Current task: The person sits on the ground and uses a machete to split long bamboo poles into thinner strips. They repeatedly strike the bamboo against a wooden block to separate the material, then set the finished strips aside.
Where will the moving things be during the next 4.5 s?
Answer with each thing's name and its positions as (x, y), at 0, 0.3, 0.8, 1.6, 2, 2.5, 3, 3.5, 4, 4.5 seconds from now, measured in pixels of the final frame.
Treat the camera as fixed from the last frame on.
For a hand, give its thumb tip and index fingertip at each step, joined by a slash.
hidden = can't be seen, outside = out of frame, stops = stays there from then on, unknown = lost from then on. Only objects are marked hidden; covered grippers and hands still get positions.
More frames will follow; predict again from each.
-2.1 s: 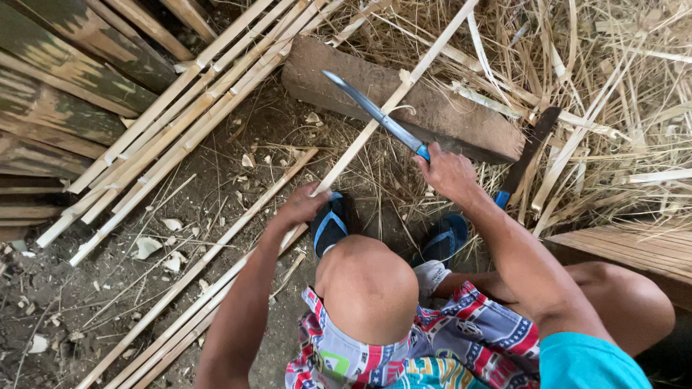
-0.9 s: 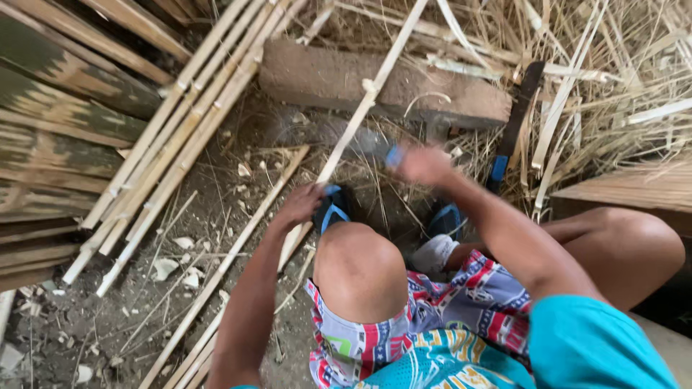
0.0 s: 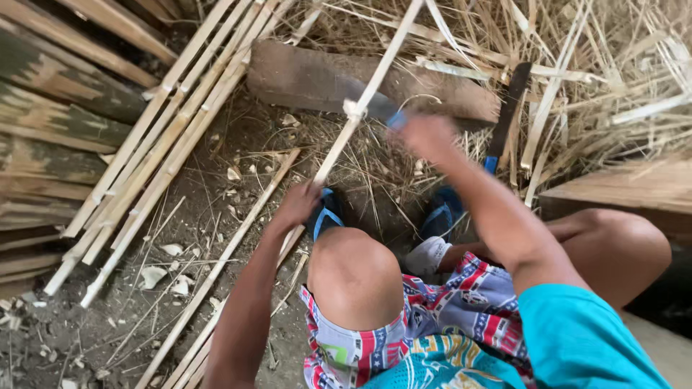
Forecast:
shiny machete with blue handle: (362, 99) (324, 151) (338, 115) (381, 88) (334, 149) (367, 94) (388, 80) (380, 91) (399, 75) (373, 98)
left hand: (322, 183)/(321, 194) (317, 193)/(315, 202) (326, 162)/(329, 166) (321, 188)/(317, 187) (331, 170)/(327, 178) (311, 187)/(313, 183) (311, 175)/(317, 195) (304, 191)/(306, 212) (306, 186)/(304, 201) (325, 171)/(322, 181)
right hand: (386, 146)/(403, 138) (371, 172)/(388, 160) (374, 147)/(392, 142) (405, 125)/(420, 125) (377, 169)/(395, 162) (397, 129)/(416, 128) (409, 118)/(424, 126) (408, 130)/(425, 135) (418, 119)/(436, 123) (407, 139)/(425, 139)

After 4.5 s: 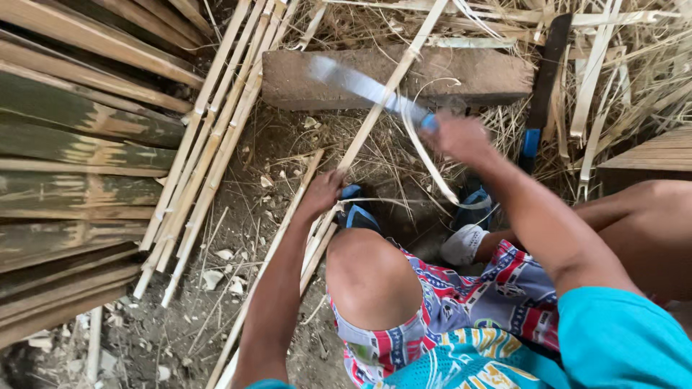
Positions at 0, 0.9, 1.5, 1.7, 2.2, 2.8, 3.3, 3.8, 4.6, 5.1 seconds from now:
shiny machete with blue handle: (381, 95) (360, 129) (363, 114) (404, 76) (433, 51) (419, 66) (381, 107) (388, 81) (381, 91) (400, 76)
long bamboo strip: (375, 111) (382, 113) (386, 103) (385, 114) (387, 111) (385, 112) (392, 109) (389, 108) (398, 87) (390, 82)
left hand: (344, 175)/(344, 185) (336, 200)/(336, 202) (358, 152)/(359, 165) (335, 193)/(338, 208) (337, 192)/(336, 197) (336, 188)/(340, 206) (355, 171)/(357, 181) (346, 190)/(346, 195) (333, 200)/(333, 207) (332, 184)/(336, 202)
right hand: (422, 131)/(442, 128) (409, 153)/(427, 152) (413, 136)/(430, 139) (437, 103)/(461, 104) (461, 96)/(473, 99) (451, 107)/(470, 116) (425, 129)/(447, 117) (422, 124)/(443, 127) (415, 128)/(433, 131) (427, 113)/(447, 113)

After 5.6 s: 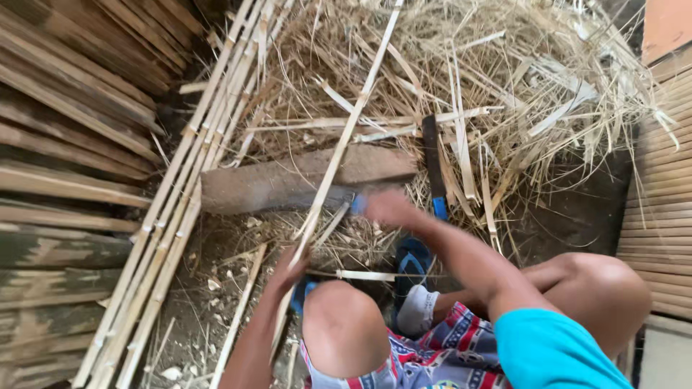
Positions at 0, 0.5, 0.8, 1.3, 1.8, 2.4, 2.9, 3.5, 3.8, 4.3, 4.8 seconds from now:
shiny machete with blue handle: (319, 199) (339, 181) (354, 156) (354, 160) (333, 189) (390, 138) (334, 202) (339, 184) (366, 151) (329, 196) (346, 167)
long bamboo strip: (337, 157) (348, 153) (344, 168) (345, 172) (341, 180) (347, 181) (343, 181) (361, 162) (359, 172) (364, 162) (348, 173)
thin pointed bamboo sliver: hidden hidden hidden hidden hidden (301, 258) (331, 257) stops
left hand: (311, 253)/(309, 255) (319, 228)/(323, 242) (299, 268)/(302, 278) (299, 270)/(306, 283) (315, 264)/(315, 264) (305, 294)/(304, 294) (309, 272)/(314, 274) (334, 215)/(337, 230) (313, 270)/(314, 288) (334, 227)/(336, 240) (310, 264)/(314, 279)
right hand: (358, 210)/(370, 204) (367, 207)/(383, 204) (380, 182)/(399, 185) (385, 186)/(403, 184) (370, 204)/(388, 201) (422, 172)/(438, 174) (374, 205)/(389, 205) (381, 211)/(394, 211) (399, 179)/(415, 179) (373, 218)/(392, 215) (379, 189)/(396, 189)

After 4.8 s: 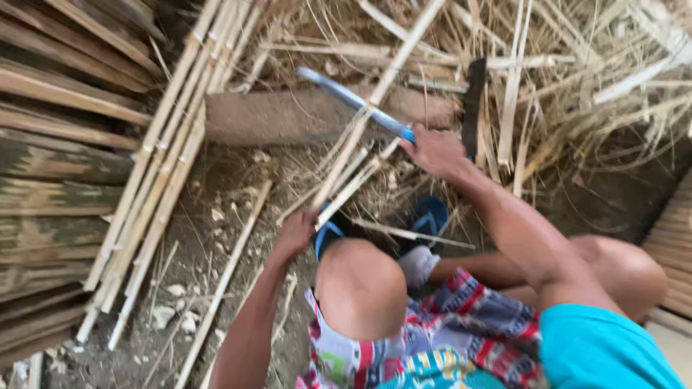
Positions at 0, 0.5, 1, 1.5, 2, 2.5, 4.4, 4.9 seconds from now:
shiny machete with blue handle: (365, 108) (368, 108) (341, 161) (431, 62) (464, 60) (422, 107) (486, 158) (391, 128)
long bamboo strip: (365, 116) (368, 124) (369, 129) (361, 147) (302, 153) (279, 186) (348, 89) (348, 89)
thin pointed bamboo sliver: (337, 201) (337, 201) (337, 201) (337, 201) (337, 201) (337, 201) (506, 89) (468, 81)
left hand: (310, 207)/(312, 223) (312, 217)/(311, 237) (328, 213)/(331, 202) (296, 241)/(297, 246) (272, 212)/(269, 215) (322, 189)/(300, 190) (523, 19)/(521, 10) (296, 133)/(280, 110)
right hand: (398, 140)/(416, 142) (402, 140)/(420, 139) (395, 149)/(407, 136) (450, 94)/(474, 93) (468, 101)/(471, 110) (430, 158)/(426, 173) (451, 200)/(440, 207) (390, 189)/(399, 186)

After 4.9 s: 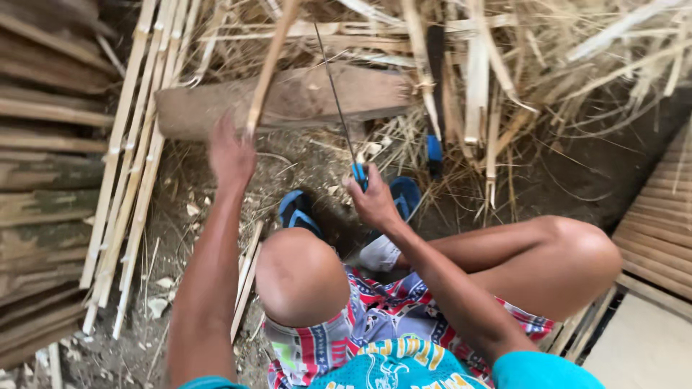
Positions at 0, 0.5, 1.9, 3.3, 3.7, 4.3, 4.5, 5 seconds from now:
shiny machete with blue handle: (342, 117) (349, 121) (295, 171) (401, 56) (302, 179) (408, 52) (312, 131) (377, 46)
long bamboo strip: (265, 86) (210, 170) (276, 154) (263, 189) (277, 171) (269, 182) (270, 186) (256, 192)
left hand: (249, 131)/(229, 108) (232, 180)/(231, 192) (288, 188)/(287, 188) (272, 228)/(270, 224) (292, 194)/(286, 193) (275, 229)/(272, 220) (291, 194)/(288, 198) (266, 225)/(265, 221)
right hand: (346, 180)/(357, 175) (357, 169)/(360, 172) (347, 169)/(364, 155) (416, 97)/(428, 108) (348, 187)/(365, 173) (417, 93)/(433, 98) (357, 164)/(373, 158) (395, 78)/(417, 83)

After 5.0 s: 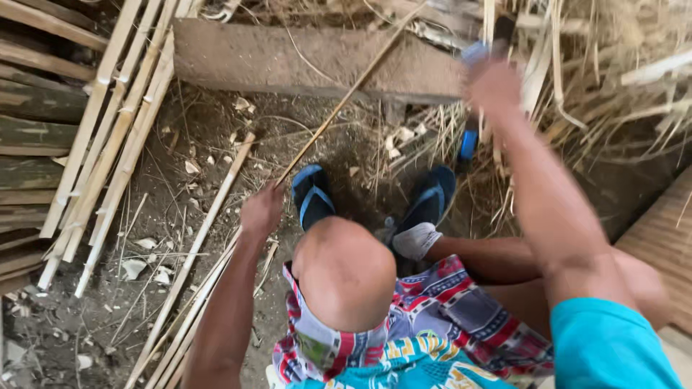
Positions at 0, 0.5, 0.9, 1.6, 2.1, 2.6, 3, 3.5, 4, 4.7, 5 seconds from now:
shiny machete with blue handle: (449, 22) (404, 28) (315, 163) (426, 36) (381, 39) (371, 6) (342, 50) (352, 69) (402, 64) (381, 40) (326, 110)
long bamboo strip: (303, 151) (280, 162) (290, 164) (253, 208) (189, 253) (184, 249) (127, 228) (115, 13) (302, 12) (319, 97) (333, 95)
left hand: (281, 189)/(278, 186) (271, 183)/(266, 174) (283, 183)/(277, 182) (276, 197)/(270, 180) (291, 153)/(285, 143) (279, 135)/(268, 128) (261, 118)/(253, 121) (239, 88)/(237, 78) (295, 128)/(282, 126) (313, 128)/(284, 111) (306, 164)/(307, 167)
right hand: (460, 60)/(476, 70) (433, 84)/(452, 79) (379, 171)/(389, 161) (444, 89)/(464, 86) (417, 99)/(432, 80) (413, 77)/(426, 63) (379, 103)/(381, 102) (363, 129)/(378, 127) (389, 117)/(399, 117) (407, 111)/(418, 104) (374, 148)/(390, 135)

